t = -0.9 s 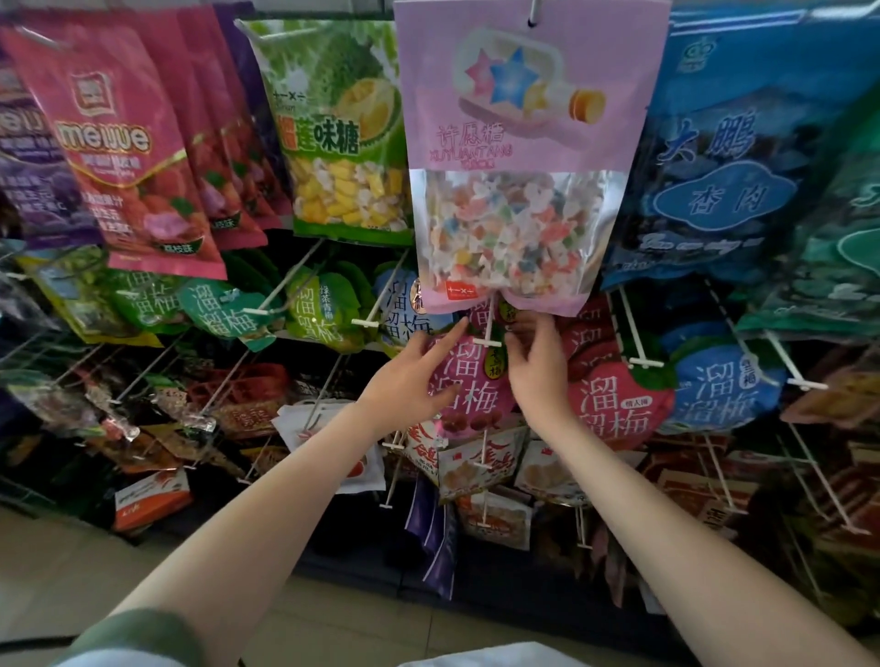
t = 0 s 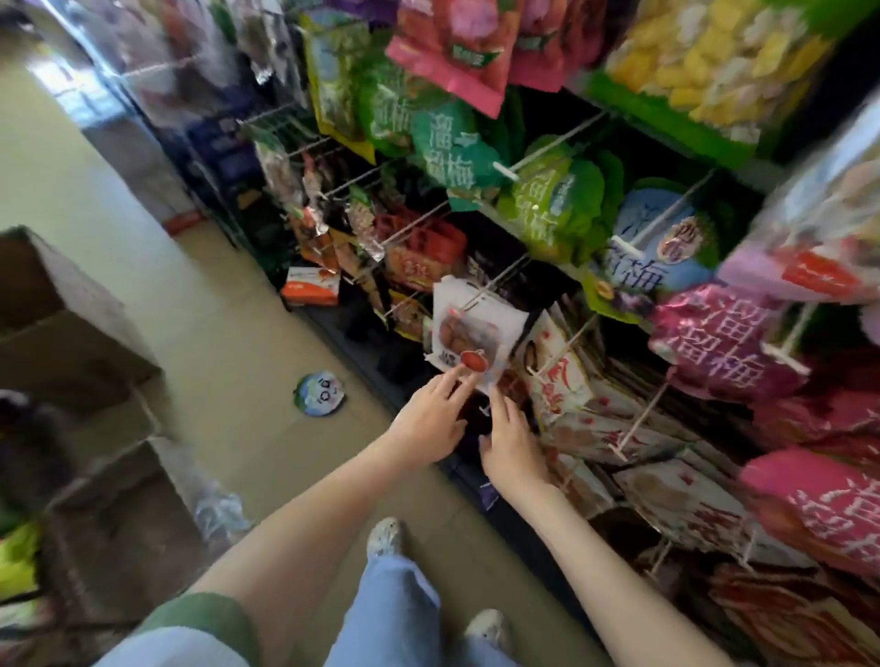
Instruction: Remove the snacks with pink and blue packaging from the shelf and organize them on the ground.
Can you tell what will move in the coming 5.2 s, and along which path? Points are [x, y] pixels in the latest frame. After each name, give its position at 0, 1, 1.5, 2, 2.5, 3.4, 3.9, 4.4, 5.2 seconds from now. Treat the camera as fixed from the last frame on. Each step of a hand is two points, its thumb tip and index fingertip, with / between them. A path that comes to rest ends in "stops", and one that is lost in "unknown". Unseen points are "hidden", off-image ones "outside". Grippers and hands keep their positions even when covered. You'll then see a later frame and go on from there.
blue plum snack pouch with green leaf top: [319, 395] [319, 395] [309, 388] [215, 296] [329, 297] outside outside [796, 661] [562, 306]
left hand: [466, 417]/[474, 366] [281, 427]/[271, 414] [292, 412]/[282, 404] [192, 295]/[197, 273] [296, 267]/[329, 213] outside outside outside/[786, 525] [545, 295]/[558, 209]
right hand: [483, 430]/[494, 379] [306, 408]/[296, 380] [305, 391]/[304, 382] [210, 270]/[217, 274] [369, 267]/[387, 260] outside outside outside [641, 254]/[634, 262]

